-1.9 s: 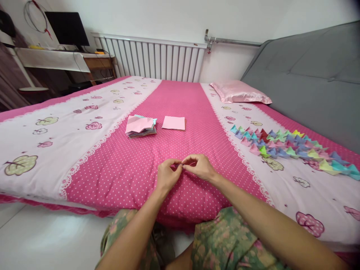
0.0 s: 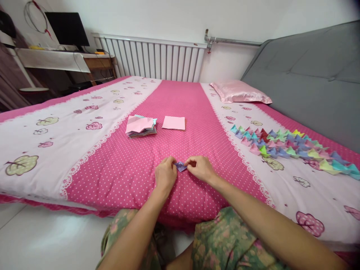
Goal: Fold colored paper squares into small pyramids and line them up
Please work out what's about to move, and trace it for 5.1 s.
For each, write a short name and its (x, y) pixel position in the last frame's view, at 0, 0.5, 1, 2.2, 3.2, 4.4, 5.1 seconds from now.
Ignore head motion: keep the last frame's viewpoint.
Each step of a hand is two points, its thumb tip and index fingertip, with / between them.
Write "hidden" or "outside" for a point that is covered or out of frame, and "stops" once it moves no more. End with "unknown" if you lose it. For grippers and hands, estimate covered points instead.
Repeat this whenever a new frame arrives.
right hand: (190, 166)/(184, 166) (187, 172)/(179, 170) (191, 167)/(184, 165) (183, 166)/(183, 166) (180, 166)/(180, 166) (186, 166)/(184, 164) (183, 167)/(183, 166)

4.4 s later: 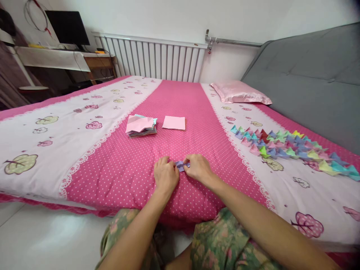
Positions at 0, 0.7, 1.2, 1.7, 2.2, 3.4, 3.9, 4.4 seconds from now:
purple folded paper pyramid: (181, 166) (180, 165) (180, 164) (180, 166) (181, 165) (297, 156) (316, 162) (311, 164)
left hand: (175, 166)/(175, 167) (179, 167)/(175, 166) (178, 167)/(175, 166) (178, 167)/(175, 166) (178, 166)/(177, 163) (168, 153)/(164, 154) unknown
right hand: (186, 166)/(184, 164) (183, 167)/(182, 166) (186, 165)/(186, 165) (185, 166)/(185, 167) (184, 170)/(183, 163) (301, 159)/(296, 156) (328, 166)/(322, 163) (330, 165)/(328, 157)

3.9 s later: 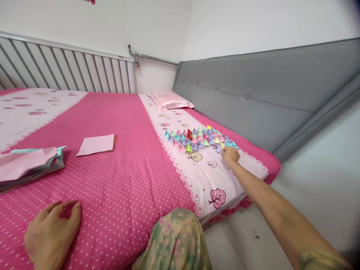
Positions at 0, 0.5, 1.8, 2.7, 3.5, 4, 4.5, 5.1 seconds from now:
pink paper square: (96, 144) (96, 144) (96, 144) (96, 154) (94, 152) (89, 193) (96, 206) (108, 201)
right hand: (224, 152)/(222, 150) (224, 152)/(223, 146) (97, 163)/(100, 153) (101, 164)/(102, 157) (101, 157)/(103, 157) (101, 197)/(102, 196) (87, 194)/(94, 179) (109, 197)/(115, 181)

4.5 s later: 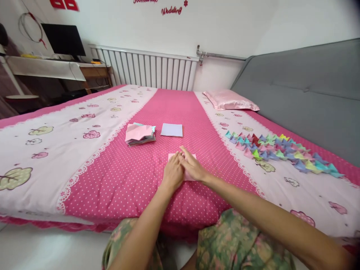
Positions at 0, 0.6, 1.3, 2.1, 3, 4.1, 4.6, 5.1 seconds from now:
pink paper square: (183, 167) (182, 168) (184, 167) (185, 154) (178, 151) (177, 156) (179, 164) (186, 157)
left hand: (182, 164)/(183, 156) (178, 165)/(177, 156) (166, 169)/(173, 157) (179, 165)/(176, 156) (168, 158)/(165, 154) (170, 156)/(173, 156) (179, 165)/(187, 163) (184, 165)/(186, 162)
right hand: (185, 156)/(183, 147) (185, 165)/(186, 156) (208, 169)/(197, 156) (196, 159)/(194, 154) (189, 157)/(188, 154) (188, 158)/(186, 155) (185, 163)/(183, 163) (192, 156)/(192, 152)

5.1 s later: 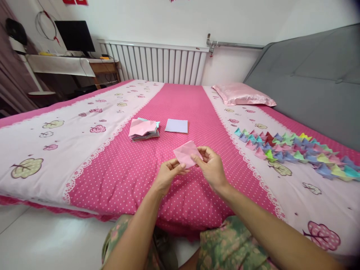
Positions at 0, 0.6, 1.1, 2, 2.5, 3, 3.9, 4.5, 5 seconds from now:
pink paper square: (187, 154) (190, 159) (192, 160) (187, 166) (190, 160) (190, 161) (188, 159) (179, 155) (172, 154)
left hand: (185, 163)/(188, 160) (191, 170)/(191, 168) (193, 172)/(189, 173) (179, 159)/(182, 162) (193, 174)/(181, 147) (191, 173)/(183, 149) (189, 170)/(180, 149) (173, 156)/(175, 147) (169, 154)/(172, 154)
right hand: (194, 155)/(195, 150) (187, 162)/(188, 159) (195, 152)/(194, 157) (192, 156)/(193, 166) (197, 152)/(195, 161) (196, 152)/(194, 162) (199, 149)/(190, 157) (189, 160)/(195, 145) (195, 165)/(181, 156)

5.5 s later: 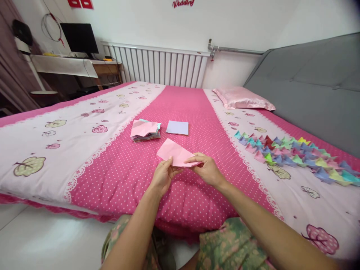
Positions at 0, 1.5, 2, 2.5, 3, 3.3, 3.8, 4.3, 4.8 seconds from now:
pink paper square: (177, 154) (173, 151) (181, 159) (185, 156) (182, 155) (182, 153) (183, 153) (178, 150) (181, 156)
left hand: (173, 156)/(179, 156) (177, 159)/(175, 158) (171, 163)/(174, 158) (179, 164)/(179, 155) (181, 163)/(182, 158) (183, 164)/(184, 158) (183, 162)/(175, 148) (176, 157)/(174, 158) (176, 157)/(177, 161)
right hand: (188, 165)/(184, 161) (195, 159)/(194, 155) (188, 165)/(193, 142) (192, 167)/(183, 160) (191, 166)/(185, 162) (189, 162)/(187, 162) (192, 159)/(195, 150) (194, 156)/(189, 150) (193, 159)/(188, 155)

